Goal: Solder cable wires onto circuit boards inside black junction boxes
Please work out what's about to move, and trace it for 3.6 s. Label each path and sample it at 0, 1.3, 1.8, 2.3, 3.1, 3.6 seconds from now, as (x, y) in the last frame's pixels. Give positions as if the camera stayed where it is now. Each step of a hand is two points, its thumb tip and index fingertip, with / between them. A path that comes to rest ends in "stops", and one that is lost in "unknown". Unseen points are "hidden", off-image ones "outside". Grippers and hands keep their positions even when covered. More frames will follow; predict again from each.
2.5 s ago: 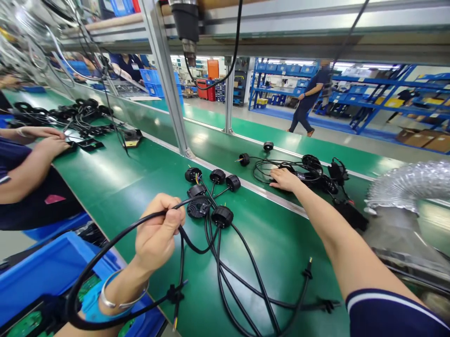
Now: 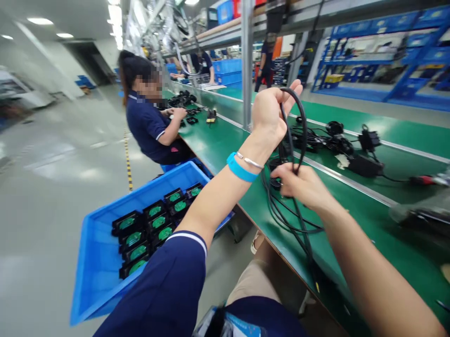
black cable with round housing: (290, 126) (261, 184) stops
black junction box with green circuit board: hidden hidden (172, 199) (197, 177) (438, 315) (431, 289)
black junction box with green circuit board: hidden hidden (176, 210) (200, 197) outside (427, 326)
left hand: (272, 98)/(278, 95) (186, 201)/(185, 196) (178, 204)/(175, 201) (195, 189)/(199, 189) (406, 332)/(420, 331) (417, 301)/(413, 300)

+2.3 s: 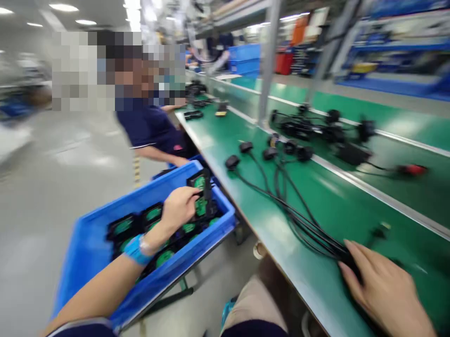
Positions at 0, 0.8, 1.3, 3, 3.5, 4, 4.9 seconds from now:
black cable with round housing: (278, 199) (278, 199) (278, 199) (278, 199) (278, 193) (312, 200) (325, 206)
black junction box with green circuit board: (199, 183) outside outside outside stops
black junction box with green circuit board: (201, 207) outside outside outside stops
left hand: (196, 197)/(201, 196) outside outside (408, 259)/(417, 256) (378, 199)/(365, 193) outside outside

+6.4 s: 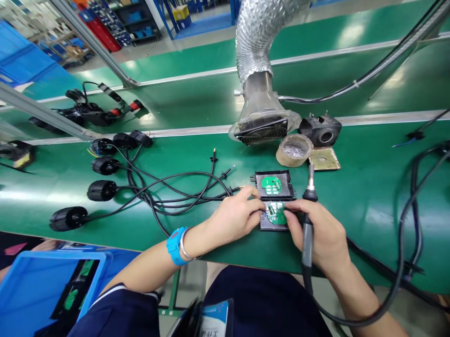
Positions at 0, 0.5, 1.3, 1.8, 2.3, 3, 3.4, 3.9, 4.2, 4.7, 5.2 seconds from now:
black cable with round housing: (144, 189) (151, 186) (161, 180) (157, 183) (159, 181) (150, 186) (149, 186) (148, 186) (152, 182) (158, 179) (163, 177)
black junction box with green circuit board: (273, 184) (273, 184) (273, 184) (273, 184) (273, 184) (269, 185) (269, 181) (275, 197) stops
black junction box with green circuit board: (276, 214) (272, 212) (278, 208) (278, 208) (278, 208) (280, 231) (276, 229) (286, 230) stops
soldering iron: (309, 220) (285, 215) (319, 226) (318, 249) (319, 238) (319, 226) (304, 213) (311, 220) (316, 220) (326, 224) (325, 223)
left hand: (261, 212)/(267, 209) (259, 213)/(260, 216) (257, 214)/(265, 210) (256, 216)/(264, 212) (258, 207)/(264, 189) (264, 214)/(262, 195) (259, 226)/(258, 223) (256, 204)/(256, 204) (264, 201)/(270, 198) (266, 201)/(268, 202) (265, 201)/(269, 204)
right hand: (288, 213)/(289, 205) (277, 212)/(273, 205) (299, 217)/(300, 194) (299, 243)/(293, 226) unknown

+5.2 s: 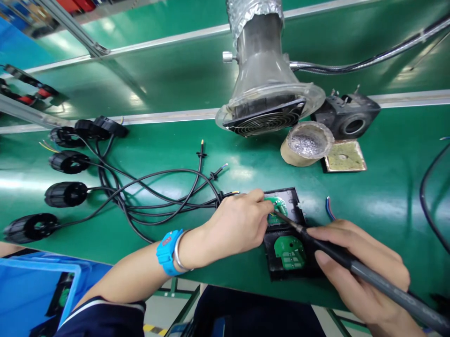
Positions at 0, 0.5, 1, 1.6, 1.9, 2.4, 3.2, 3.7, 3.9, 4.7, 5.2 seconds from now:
soldering iron: (350, 264) (348, 260) (337, 278) (344, 267) (343, 266) (353, 261) (353, 258) (353, 257) (353, 257) (365, 262) (324, 257)
left hand: (264, 214)/(269, 215) (263, 214)/(263, 220) (263, 215)/(262, 221) (263, 215)/(261, 220) (263, 215)/(262, 220) (264, 216)/(262, 219) (263, 215)/(260, 217) (263, 216)/(262, 217) (263, 217)/(261, 218) (267, 216)/(261, 219) (268, 215)/(267, 214)
right hand: (323, 251)/(313, 237) (324, 248)/(311, 237) (319, 260)/(304, 249) (321, 253)/(307, 240) (319, 253)/(306, 242) (331, 255)/(316, 242) (326, 248)/(313, 236) (328, 249)/(316, 238) (328, 248)/(316, 236) (337, 250)/(330, 232) (297, 232)/(294, 216)

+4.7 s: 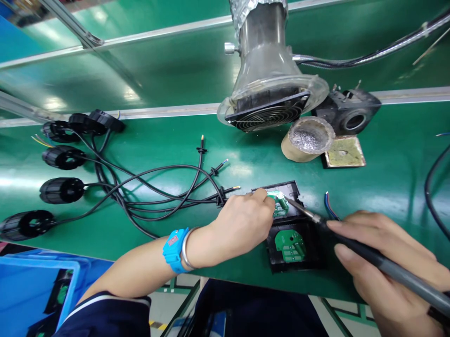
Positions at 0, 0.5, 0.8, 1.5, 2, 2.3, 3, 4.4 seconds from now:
black cable with round housing: (125, 182) (125, 181) (123, 183) (118, 186) (117, 187) (118, 185) (122, 183) (121, 180)
black junction box with green circuit board: (291, 245) (284, 249) (277, 250) (276, 255) stops
soldering iron: (366, 253) (324, 249) (327, 248) (376, 253) (358, 251) (361, 255) (361, 256) (369, 248)
right hand: (338, 242)/(332, 225) (298, 226)/(295, 210) (296, 228)/(297, 211) (341, 242)/(341, 214) (330, 240)/(311, 243) (334, 243)/(315, 247) (335, 245)/(315, 250) (330, 240)/(322, 240)

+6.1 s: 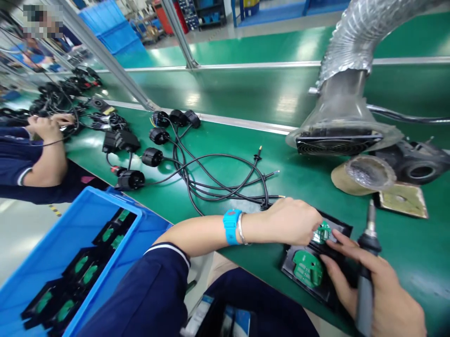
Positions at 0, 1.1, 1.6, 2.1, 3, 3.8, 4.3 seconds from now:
black cable with round housing: (190, 162) (187, 193) stops
black cable with round housing: (197, 187) (203, 198) (201, 216) (200, 213) (204, 204) (202, 195) (207, 192)
black junction box with green circuit board: (327, 234) (319, 212) stops
black junction box with green circuit board: (308, 270) (308, 270) (308, 270) (308, 270) (308, 270) (320, 256) (322, 256)
soldering iron: (366, 276) (424, 313) outside outside (425, 335) (361, 296) (374, 292)
left hand: (313, 233)/(309, 236) (294, 227)/(299, 225) (375, 289)/(362, 270) (358, 273)/(351, 272) (350, 258)/(325, 261) (296, 245)/(294, 248) (304, 251)/(301, 253)
right hand: (326, 260)/(340, 240) (347, 265)/(397, 257) (376, 288)/outside (370, 281)/(438, 282) (341, 270)/(396, 283) (335, 268)/(340, 263) (343, 268)/(351, 257)

